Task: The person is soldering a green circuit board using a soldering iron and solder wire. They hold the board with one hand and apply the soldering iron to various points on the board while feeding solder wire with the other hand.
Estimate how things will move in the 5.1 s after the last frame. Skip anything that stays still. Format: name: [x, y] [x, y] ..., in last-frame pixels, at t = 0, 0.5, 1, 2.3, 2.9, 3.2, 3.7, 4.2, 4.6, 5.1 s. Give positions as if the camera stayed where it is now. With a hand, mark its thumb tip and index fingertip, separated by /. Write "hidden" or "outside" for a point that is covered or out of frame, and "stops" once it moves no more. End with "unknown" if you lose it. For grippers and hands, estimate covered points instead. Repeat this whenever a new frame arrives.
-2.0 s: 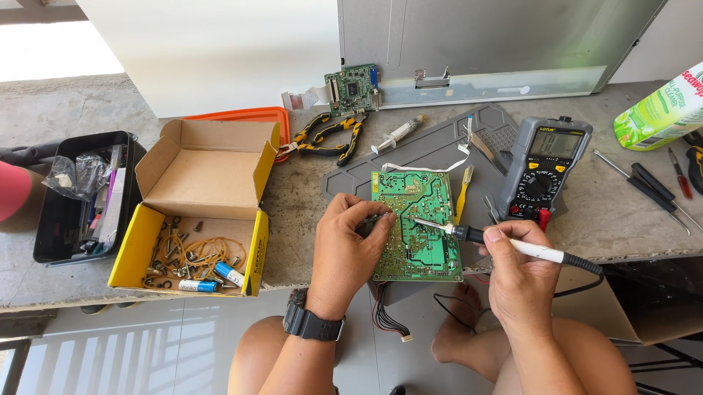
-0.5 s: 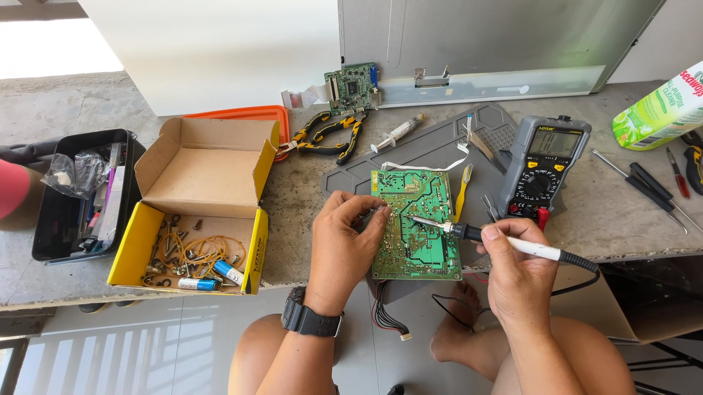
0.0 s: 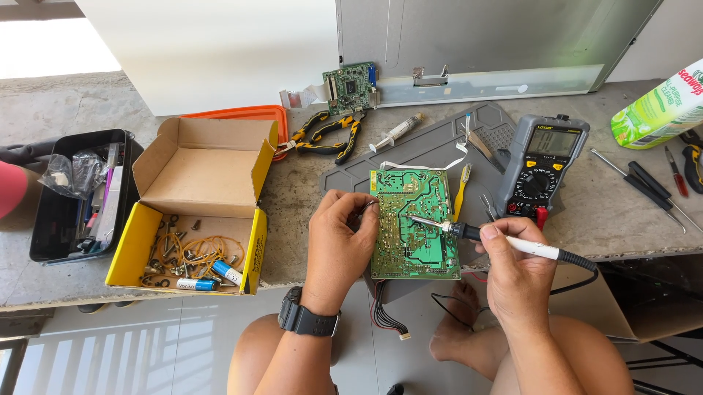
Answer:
left hand: [373, 207]/[379, 207] [369, 207]/[372, 208] [378, 207]/[380, 208] [371, 198]/[380, 191] [380, 202]/[380, 203] [386, 205]/[383, 208] [387, 205]/[384, 210] [386, 206]/[385, 210] [388, 206]/[386, 210] [368, 196]/[367, 200]
right hand: [489, 228]/[490, 231] [490, 229]/[490, 231] [506, 228]/[507, 233] [493, 227]/[495, 230] stops

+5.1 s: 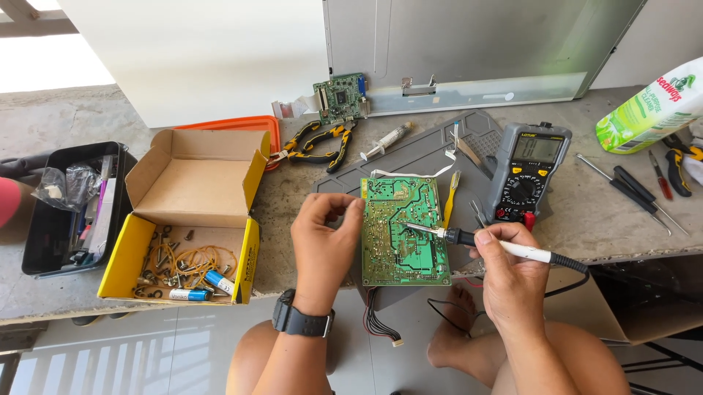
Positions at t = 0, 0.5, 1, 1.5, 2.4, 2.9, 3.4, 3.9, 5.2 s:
small coil of solder wire: [335, 219] [330, 217] [334, 216] [353, 221] [358, 221] [359, 220] [339, 214] [338, 213] [331, 211]
left hand: [358, 204]/[358, 208] [354, 202]/[354, 207] [358, 202]/[358, 208] [375, 211]/[374, 215] [379, 214]/[376, 218] [379, 214]/[377, 217] [362, 202]/[362, 203] [360, 201]/[361, 203] [345, 200]/[347, 198]

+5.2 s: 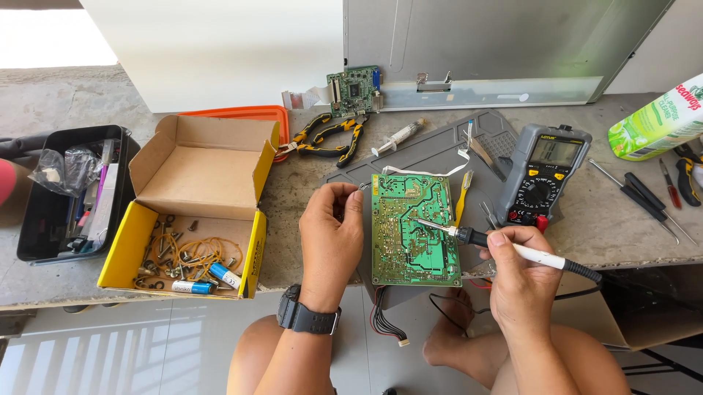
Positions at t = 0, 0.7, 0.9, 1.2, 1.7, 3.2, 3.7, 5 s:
white and black soldering iron: [510, 248] [524, 240] [519, 244] [519, 247] [519, 252] [508, 266] stops
small coil of solder wire: [342, 206] [350, 193] [362, 188] [366, 196] [370, 202] [381, 205] stops
left hand: [356, 196]/[358, 194] [367, 182]/[369, 187] [379, 180]/[376, 188] [386, 191]/[381, 196] [390, 199]/[386, 203] [399, 202]/[395, 205] stops
right hand: [498, 235]/[496, 239] [518, 230]/[518, 235] [513, 232]/[510, 237] [512, 235]/[508, 238] [513, 241]/[510, 243] [499, 253]/[497, 256] stops

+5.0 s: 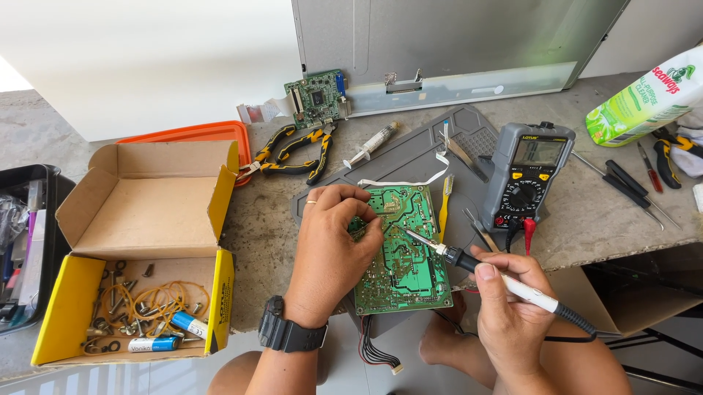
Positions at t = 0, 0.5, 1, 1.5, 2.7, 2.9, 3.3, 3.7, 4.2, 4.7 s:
small coil of solder wire: [356, 226] [342, 219] stops
left hand: [377, 221]/[373, 225] [362, 210]/[360, 215] stops

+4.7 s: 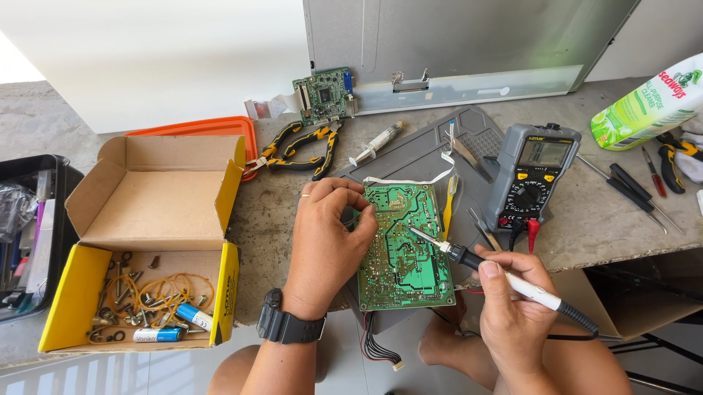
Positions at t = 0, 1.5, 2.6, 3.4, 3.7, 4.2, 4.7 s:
small coil of solder wire: [349, 216] [356, 225] [363, 230] [363, 229] [341, 213] stops
left hand: [369, 209]/[365, 215] [375, 220]/[373, 226] [385, 225]/[381, 228] [385, 223]/[381, 227] [362, 203]/[361, 209] stops
right hand: [491, 262]/[489, 264] [505, 262]/[502, 264] stops

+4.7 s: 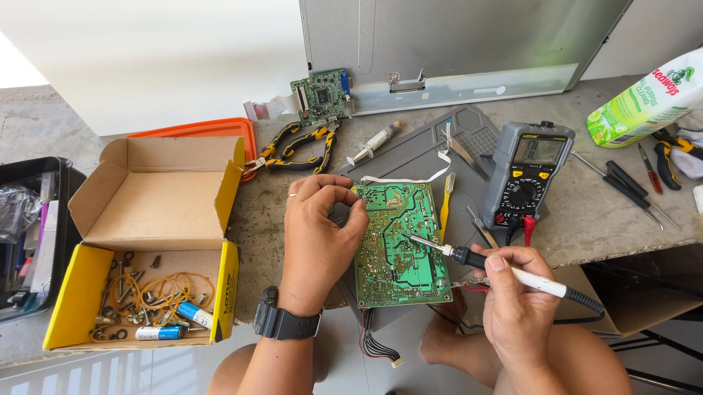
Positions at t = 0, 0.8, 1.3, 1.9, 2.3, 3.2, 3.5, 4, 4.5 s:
white and black soldering iron: [505, 271] [523, 260] [514, 263] [510, 264] [512, 264] [512, 264] [512, 264] [512, 264] [519, 258]
small coil of solder wire: [338, 213] [341, 228] [360, 228] [365, 224] stops
left hand: [361, 202]/[358, 210] [363, 218]/[362, 223] [382, 219]/[380, 223] [384, 216]/[381, 221] stops
right hand: [497, 258]/[493, 261] [522, 251]/[515, 250] [502, 253]/[499, 250] [498, 254]/[496, 250] [496, 256]/[494, 250] [500, 253]/[496, 249] [499, 252]/[496, 250] [499, 252]/[497, 249] [511, 246]/[508, 249]

